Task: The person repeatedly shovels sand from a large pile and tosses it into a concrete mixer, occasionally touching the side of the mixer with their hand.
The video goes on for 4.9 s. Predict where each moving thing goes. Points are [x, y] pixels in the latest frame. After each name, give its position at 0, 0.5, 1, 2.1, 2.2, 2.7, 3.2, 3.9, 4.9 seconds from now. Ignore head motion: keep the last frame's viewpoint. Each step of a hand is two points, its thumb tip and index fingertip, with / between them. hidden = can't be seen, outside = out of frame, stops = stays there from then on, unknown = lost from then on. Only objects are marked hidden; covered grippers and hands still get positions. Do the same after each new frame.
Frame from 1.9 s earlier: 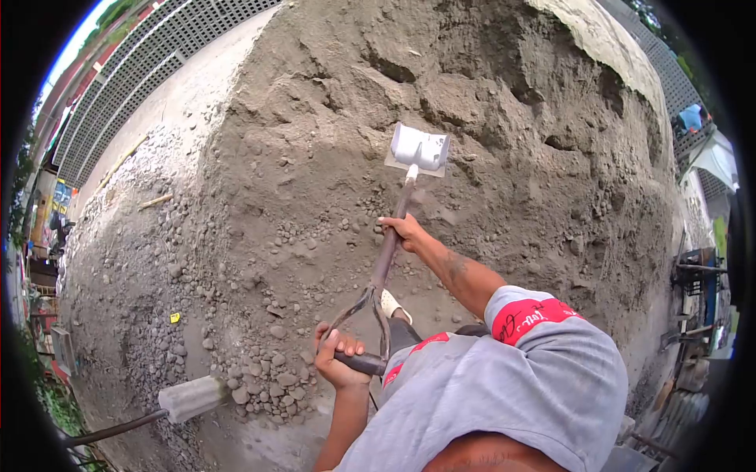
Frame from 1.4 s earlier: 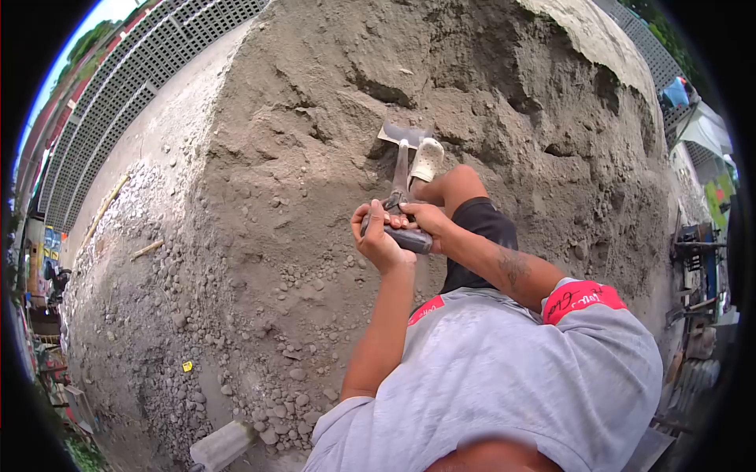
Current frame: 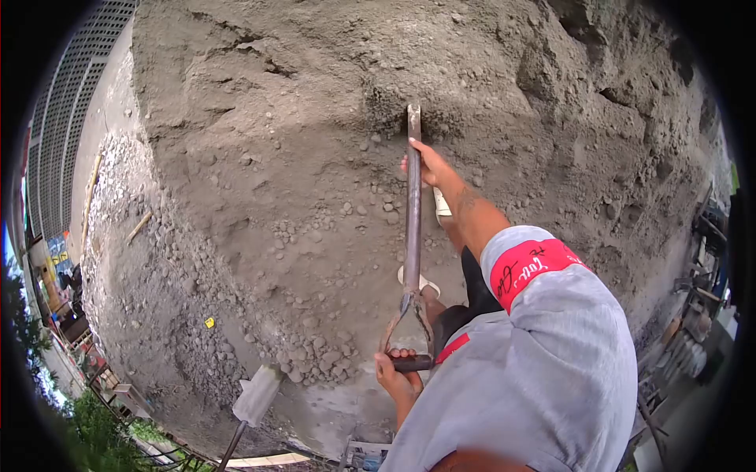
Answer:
metal shovel with D-handle: [413, 212] [428, 277] [429, 346] outside [582, 463] [494, 416] [447, 312] [415, 249] [416, 194]
left hand: [378, 351]/[387, 346] [377, 399]/[386, 402] [330, 431]/[338, 434] outside [558, 461]/[562, 459] outside [410, 345]/[403, 340] [377, 277]/[368, 266] [373, 303]/[360, 306]
right hand: [411, 140]/[405, 153] [422, 243]/[425, 244] [426, 329]/[427, 331] outside/[592, 468] [596, 456]/[594, 453] [492, 368]/[492, 367] [431, 348]/[445, 312] [405, 280]/[409, 279] [413, 167]/[414, 169]

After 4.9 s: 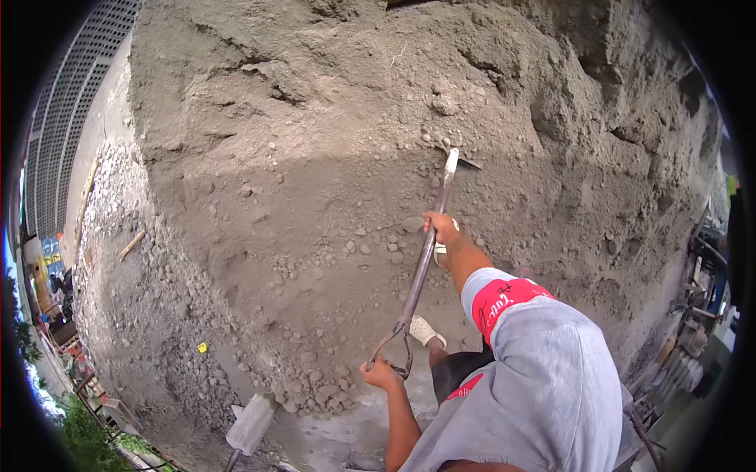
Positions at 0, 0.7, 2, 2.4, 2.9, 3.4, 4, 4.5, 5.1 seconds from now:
metal shovel with D-handle: [429, 244] [427, 379] outside [517, 460] [415, 451] [385, 423] [367, 285] [378, 230] [400, 282]
left hand: [382, 355]/[369, 358] [337, 457]/[324, 462] outside outside outside [372, 433]/[365, 420] [348, 316]/[338, 311] [346, 323]/[344, 324] [367, 400]/[360, 398]
right hand: [424, 212]/[425, 215] [422, 370]/[424, 371] outside [524, 422]/[522, 422] [405, 404]/[409, 395] [380, 450]/[387, 428] [394, 362]/[396, 340] [396, 223]/[413, 219] [393, 265]/[394, 267]

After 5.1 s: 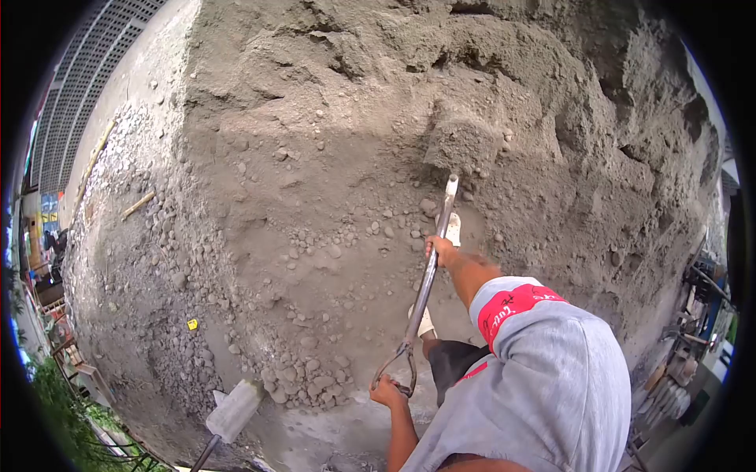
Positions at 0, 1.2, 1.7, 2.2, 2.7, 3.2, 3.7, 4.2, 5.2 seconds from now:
metal shovel with D-handle: [435, 254] [576, 467] outside [534, 448] [483, 412] [520, 310] [496, 319] [471, 259] [458, 383]
left hand: [388, 378]/[379, 376] [528, 465]/[531, 457] outside outside outside/[431, 470] [497, 342]/[482, 329] [475, 342]/[455, 337] [427, 348]/[424, 352] [373, 453]/[371, 454]
right hand: [426, 239]/[427, 241] [584, 460]/[580, 463] outside [542, 415]/[540, 414] [475, 385]/[475, 377] [511, 306]/[508, 309] [502, 342]/[494, 352] [474, 246]/[479, 249] [458, 370]/[456, 374]

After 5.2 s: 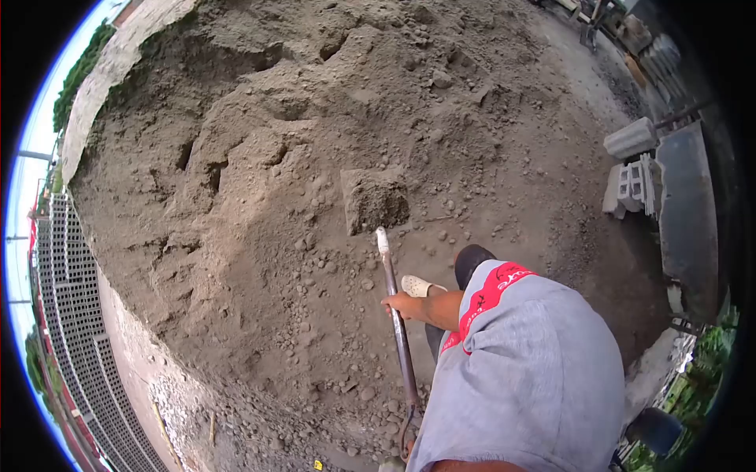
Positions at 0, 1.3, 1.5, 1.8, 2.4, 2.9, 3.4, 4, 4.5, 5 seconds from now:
metal shovel with D-handle: [395, 307] [706, 284] [686, 273] [585, 300] [348, 345] [256, 297] [259, 280] [286, 265] [306, 283] [381, 347]
left hand: [410, 421]/[410, 424] [664, 320]/[665, 315] [638, 310]/[636, 307] [584, 380]/[565, 365] [384, 444]/[376, 444] [264, 335]/[263, 337] [266, 317]/[269, 320] [313, 333]/[314, 337] [353, 375]/[351, 379] [406, 461]/[405, 463]
right hand: [381, 300]/[385, 304] [707, 275]/[703, 269] [696, 257]/[692, 253] [571, 245]/[572, 250] [336, 326]/[341, 325] [290, 304]/[291, 310] [273, 281]/[287, 280] [280, 254]/[285, 255] [302, 277]/[305, 276] [367, 335]/[370, 335]

